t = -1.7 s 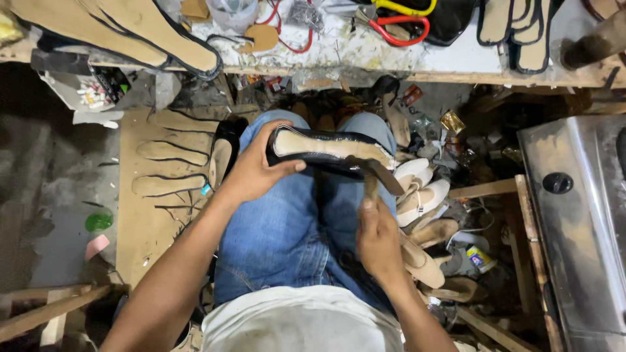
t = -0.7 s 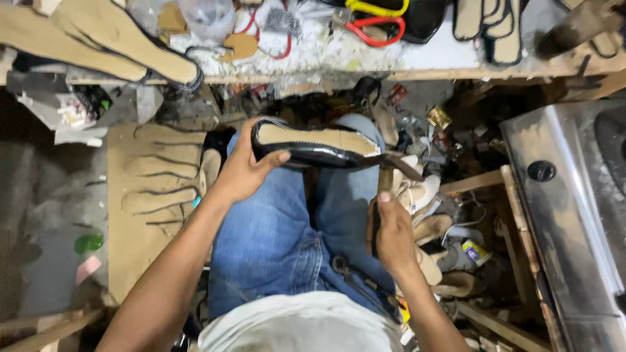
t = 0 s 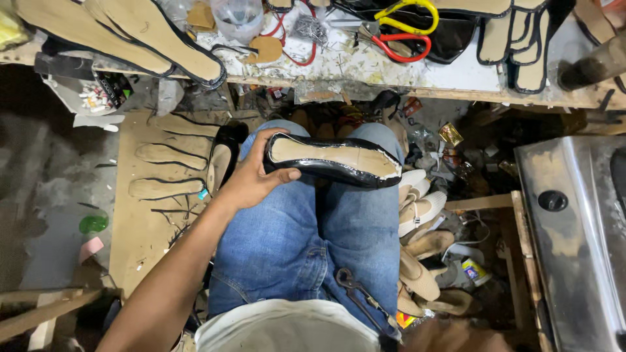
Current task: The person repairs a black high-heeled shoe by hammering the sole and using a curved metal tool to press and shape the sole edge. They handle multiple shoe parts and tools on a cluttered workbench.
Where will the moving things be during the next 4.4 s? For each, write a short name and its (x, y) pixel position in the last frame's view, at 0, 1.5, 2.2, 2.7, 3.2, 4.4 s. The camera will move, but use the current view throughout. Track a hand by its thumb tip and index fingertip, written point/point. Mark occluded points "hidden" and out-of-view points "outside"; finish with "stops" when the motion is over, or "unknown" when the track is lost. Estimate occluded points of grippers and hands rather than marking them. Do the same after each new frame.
black shoe on a last: (333, 160) (328, 172) (320, 180) (331, 178) (332, 178) (319, 174)
cobbler's hammer: hidden (408, 160) (355, 167) (366, 205) (299, 281) (299, 281)
left hand: (298, 175)/(285, 134) (305, 182)/(291, 151) (304, 189)/(292, 156) (303, 190)/(288, 159) (298, 205)/(289, 154) (285, 130)/(333, 138)
right hand: (414, 348)/(400, 308) (372, 158)/(376, 154) (321, 157)/(334, 151) (385, 202)/(355, 213) (362, 213)/(385, 166) (361, 214)/(344, 198)

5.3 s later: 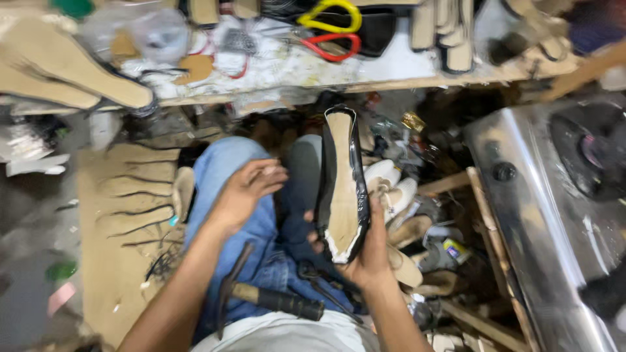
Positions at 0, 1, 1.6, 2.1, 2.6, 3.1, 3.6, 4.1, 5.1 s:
black shoe on a last: (343, 186) outside (542, 131) (213, 173) (178, 156) (189, 156) (192, 152) (193, 151) (230, 248)
left hand: (270, 170)/(279, 159) (269, 165)/(276, 158) (292, 175)/(290, 154) (200, 196)/(170, 142) (152, 156)/(166, 132) (170, 159)/(175, 134) (176, 157)/(169, 128) (183, 155)/(169, 123) (219, 182)/(234, 156)
right hand: (377, 194)/(325, 198) (595, 203)/outside (544, 191)/(578, 172) (240, 199)/(244, 156) (173, 186)/(160, 125) (184, 182)/(187, 125) (184, 179)/(197, 107) (188, 173)/(204, 109) (258, 176)/(258, 167)

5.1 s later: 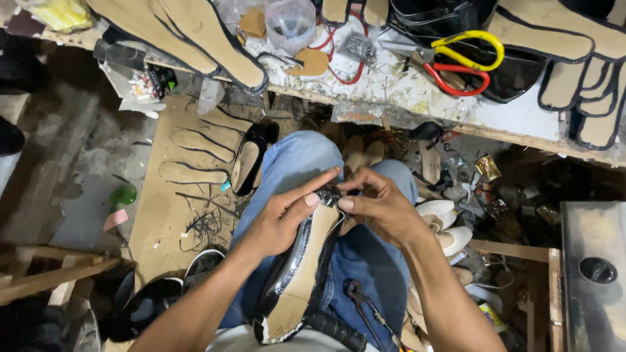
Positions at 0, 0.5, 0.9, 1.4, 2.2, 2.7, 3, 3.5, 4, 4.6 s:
black shoe on a last: (301, 266) (300, 264) (301, 267) (356, 215) (345, 211) (346, 214) (344, 216) (347, 215) (348, 213) (354, 224)
cobbler's hammer: (328, 328) (328, 328) (328, 328) (299, 298) (356, 230) (350, 235) (346, 218) (344, 235) (356, 251) (383, 252)
left hand: (315, 199)/(334, 176) (309, 196)/(328, 177) (308, 198)/(327, 180) (314, 204)/(320, 171) (319, 227)/(309, 179) (320, 225)/(309, 179) (315, 225)/(306, 180) (318, 225)/(311, 174) (310, 226)/(309, 171) (320, 219)/(313, 185)
right hand: (348, 201)/(349, 191) (338, 206)/(336, 192) (334, 210)/(335, 190) (301, 277)/(311, 267) (366, 233)/(355, 237) (346, 234)/(333, 224) (328, 227)/(329, 216) (320, 233)/(321, 216) (338, 242)/(335, 219) (388, 254)/(373, 271)

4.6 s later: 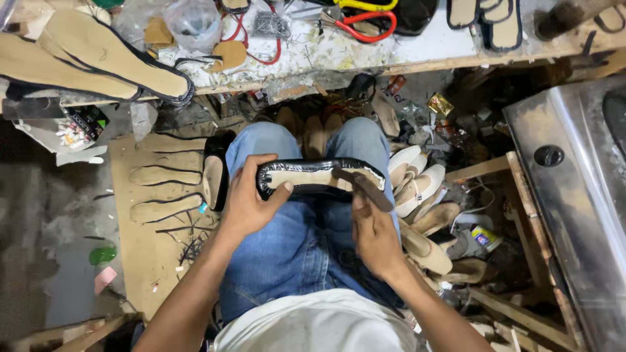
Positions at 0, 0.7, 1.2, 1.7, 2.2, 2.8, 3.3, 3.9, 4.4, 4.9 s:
black shoe on a last: (321, 178) (325, 177) (316, 156) (277, 147) (256, 136) (263, 154) (285, 175) (204, 142) (261, 123) (326, 134)
cobbler's hammer: (362, 200) (411, 187) (299, 288) (310, 286) stops
metal pincers: (357, 269) (357, 269) (357, 269) (355, 261) (352, 253) (362, 221) (320, 208) (297, 78) (315, 47) (318, 35)
left hand: (288, 184)/(272, 156) (349, 213)/(334, 151) (343, 195)/(327, 135) (229, 168)/(282, 134) (236, 133)/(214, 108) (209, 130)/(252, 124) (283, 178)/(291, 167) (97, 88)/(138, 80) (245, 120)/(198, 79) (268, 150)/(253, 119)
right hand: (359, 193)/(353, 214) (427, 212)/(405, 208) (321, 299)/(322, 283) (332, 243)/(335, 199) (343, 268)/(342, 251) (346, 243)/(346, 231) (301, 223)/(297, 235) (272, 86)/(284, 105) (311, 61)/(310, 26) (359, 76)/(324, 69)

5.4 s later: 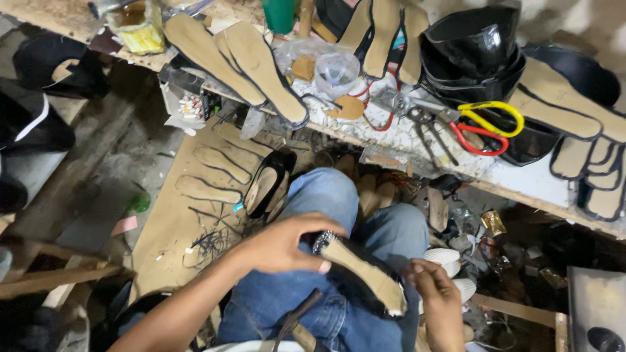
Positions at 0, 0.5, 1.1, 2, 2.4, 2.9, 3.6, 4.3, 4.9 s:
black shoe on a last: (360, 274) (331, 272) (331, 272) (331, 272) (331, 272) (331, 272) (331, 272) (331, 272) (341, 257)
stack of glossy black shoe uppers: (471, 59) (471, 59) (471, 59) (504, 32) (538, 25) (537, 24) (560, 45) (541, 38) (496, 75)
bunch of tan black-edged insoles: (381, 37) (381, 37) (381, 37) (381, 37) (381, 37) (381, 37) (430, 15) (364, 38) (364, 38)
bundle of brown cardboard strips: hidden hidden hidden hidden hidden hidden hidden (449, 15) (423, 20)
left hand: (326, 272)/(345, 233) (308, 222)/(314, 211) (274, 182)/(283, 176) (284, 191)/(292, 187) (325, 179)/(331, 176) (417, 107)/(417, 72) (388, 18)/outside (395, 132)/(403, 106) (335, 258)/(353, 243)
right hand: (420, 269)/(414, 262) (312, 91)/(312, 82) (325, 34)/(322, 29) (488, 57)/(519, 28) (535, 45)/(569, 36) (524, 58)/(557, 50) (583, 68)/(614, 57) (483, 62)/(479, 45) (419, 31)/outside

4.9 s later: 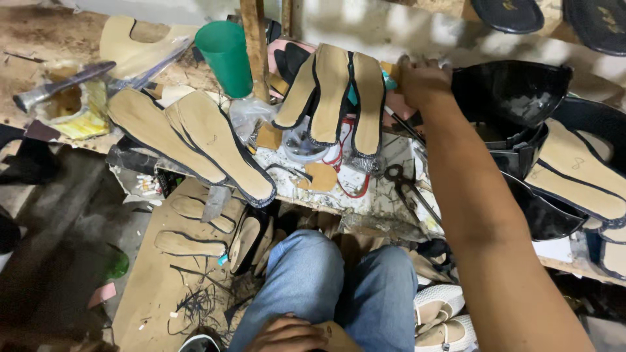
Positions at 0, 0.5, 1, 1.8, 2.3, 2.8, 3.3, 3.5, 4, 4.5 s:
black shoe on a last: (331, 340) (335, 339) outside outside outside outside outside outside (373, 330) (369, 330)
bundle of brown cardboard strips: (393, 74) (414, 64) (423, 57) (395, 256) (382, 253) (401, 162) (400, 177) stops
single brown cardboard strip: hidden hidden hidden hidden (402, 321) outside outside (461, 334) outside (377, 343)
right hand: (391, 87)/(398, 48) (423, 74)/(429, 55) (442, 69)/(446, 56) (421, 267)/(428, 236) (412, 335)/(398, 310) outside outside outside/(432, 331) outside (431, 349)/(428, 345)

